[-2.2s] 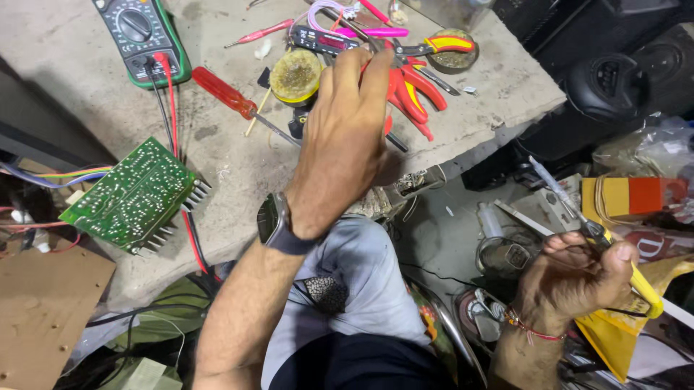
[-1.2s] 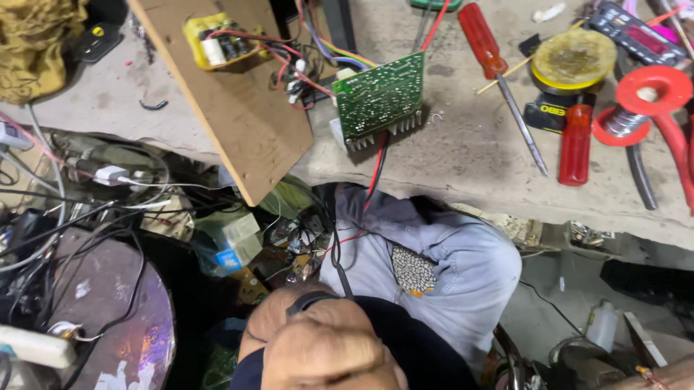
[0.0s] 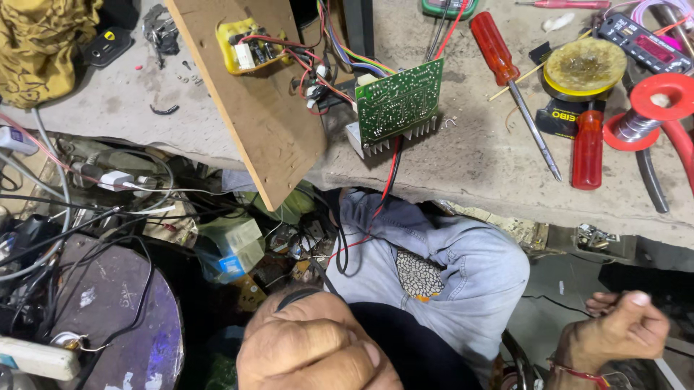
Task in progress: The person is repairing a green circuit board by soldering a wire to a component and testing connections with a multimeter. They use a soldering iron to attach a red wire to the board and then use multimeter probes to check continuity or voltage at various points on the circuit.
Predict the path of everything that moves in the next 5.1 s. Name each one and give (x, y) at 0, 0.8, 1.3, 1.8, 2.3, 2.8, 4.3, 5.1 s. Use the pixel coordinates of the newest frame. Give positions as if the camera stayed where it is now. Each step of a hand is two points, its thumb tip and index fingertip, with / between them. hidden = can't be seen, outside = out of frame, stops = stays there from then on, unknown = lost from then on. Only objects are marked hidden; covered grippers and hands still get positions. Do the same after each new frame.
green circuit board with heatsink: (399, 103) (399, 103) (399, 103) (409, 98) (411, 94) (402, 102) (395, 117) (389, 117)
left hand: (384, 368)/(371, 369) (376, 365)/(369, 363) (250, 276)/(229, 274) (256, 198)/(233, 195) (305, 236)/(269, 241) (343, 221)/(311, 208) (370, 146)/(344, 116) (374, 142)/(329, 102)
right hand: (635, 298)/(618, 305) (528, 262)/(533, 270) (418, 165)/(487, 81) (417, 130)/(428, 26) (417, 135)/(429, 22) (402, 144)/(426, 34) (439, 123)/(431, 119) (423, 144)/(414, 132)

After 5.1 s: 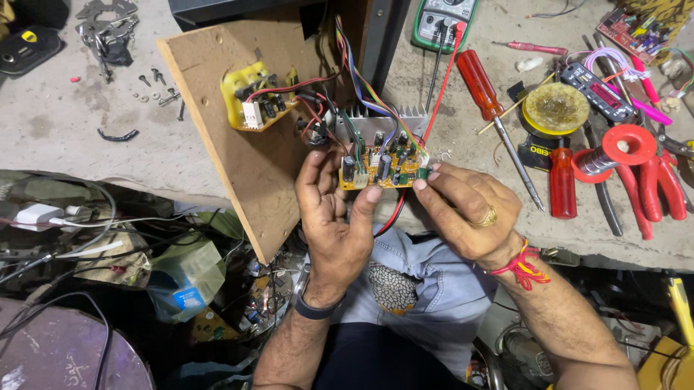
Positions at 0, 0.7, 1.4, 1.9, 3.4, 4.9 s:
green circuit board with heatsink: (384, 163) (401, 159) (397, 152) (391, 144) (355, 150) (328, 153)
left hand: (373, 191)/(323, 149) (367, 184)/(324, 142) (349, 163)/(322, 140) (340, 163)/(316, 137) (335, 191)/(330, 116) (316, 194)/(332, 141)
right hand: (423, 192)/(418, 183) (456, 188)/(443, 137) (452, 148)/(433, 123) (448, 140)/(443, 129) (425, 155)/(426, 138) (406, 133)/(401, 114)

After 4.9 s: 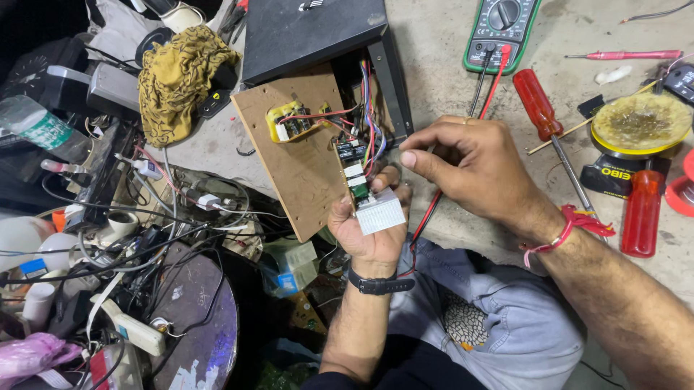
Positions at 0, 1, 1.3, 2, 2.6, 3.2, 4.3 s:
green circuit board with heatsink: (358, 177) (419, 181) (406, 179) (414, 167) (429, 160) (425, 174) (417, 176)
left hand: (346, 203)/(359, 168) (394, 210)/(364, 168) (405, 206)/(369, 170) (381, 206)/(356, 177) (390, 187)/(384, 170) (393, 185)/(387, 173) (389, 186)/(381, 174)
right hand: (408, 161)/(408, 148) (426, 158)/(426, 154) (432, 174)/(444, 127) (442, 187)/(445, 133) (463, 178)/(457, 146) (428, 198)/(425, 147) (425, 201)/(425, 138)

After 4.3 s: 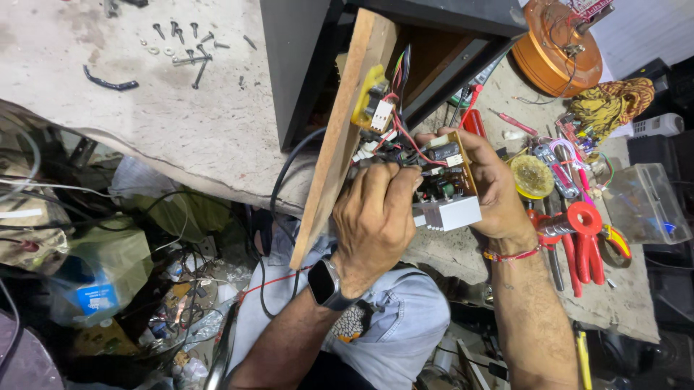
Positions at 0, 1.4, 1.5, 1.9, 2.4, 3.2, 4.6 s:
green circuit board with heatsink: (446, 179) (472, 161) (471, 162) (462, 159) (456, 158) (450, 160) (458, 183)
left hand: (408, 180)/(412, 165) (409, 182)/(402, 161) (412, 184)/(402, 164) (417, 186)/(403, 177) (416, 187)/(399, 173) (408, 187)/(411, 161) (407, 194)/(413, 162)
right hand: (440, 208)/(446, 131) (488, 189)/(468, 131) (486, 183)/(467, 134) (482, 181)/(469, 137) (472, 177)/(464, 152) (473, 185)/(453, 140) (451, 233)/(504, 146)

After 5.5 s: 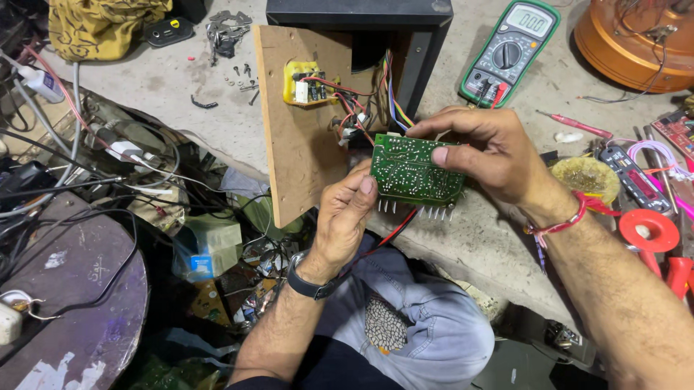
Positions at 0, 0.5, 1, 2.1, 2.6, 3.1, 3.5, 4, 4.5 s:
left hand: (372, 180)/(396, 164) (377, 179)/(400, 166) (380, 178)/(402, 166) (378, 177)/(402, 168) (377, 177)/(401, 168) (377, 177)/(402, 171) (378, 180)/(401, 174) (391, 183)/(403, 161) (387, 188)/(391, 161)
right hand: (436, 157)/(416, 133) (433, 159)/(417, 134) (444, 147)/(416, 136) (433, 148)/(413, 136) (447, 140)/(415, 137) (451, 136)/(424, 108) (441, 147)/(415, 137) (436, 160)/(417, 144) (433, 197)/(425, 162)

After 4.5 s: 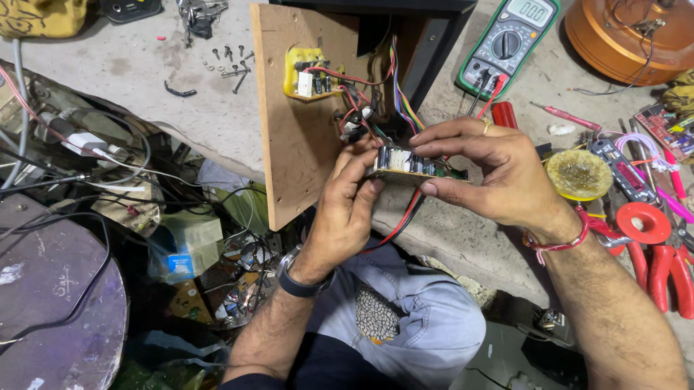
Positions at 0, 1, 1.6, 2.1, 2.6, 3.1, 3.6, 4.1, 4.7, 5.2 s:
green circuit board with heatsink: (413, 167) (428, 168) (424, 162) (426, 162) (425, 161) (424, 160) (422, 163) (431, 163) (423, 174) (416, 175)
red multimeter lead: (404, 217) (404, 217) (404, 217) (404, 217) (404, 217) (404, 217) (428, 242) (445, 242) (469, 239) (488, 241)
black multimeter lead: (411, 218) (411, 218) (411, 218) (411, 218) (411, 218) (411, 218) (432, 239) (468, 239) (495, 241) (499, 240)
left hand: (379, 180)/(383, 151) (392, 185)/(386, 151) (389, 171)/(392, 157) (388, 172)/(391, 160) (387, 170)/(390, 157) (389, 186)/(377, 153) (427, 303)/(416, 252) (436, 289)/(439, 262) (461, 278)/(457, 225) (487, 309)/(509, 262)
right hand: (429, 190)/(421, 154) (440, 154)/(439, 141) (450, 138)/(431, 135) (456, 136)/(431, 133) (459, 130)/(431, 134) (440, 144)/(433, 132) (439, 144)/(438, 132) (450, 142)/(444, 124) (455, 168)/(449, 153) (465, 169)/(457, 139)

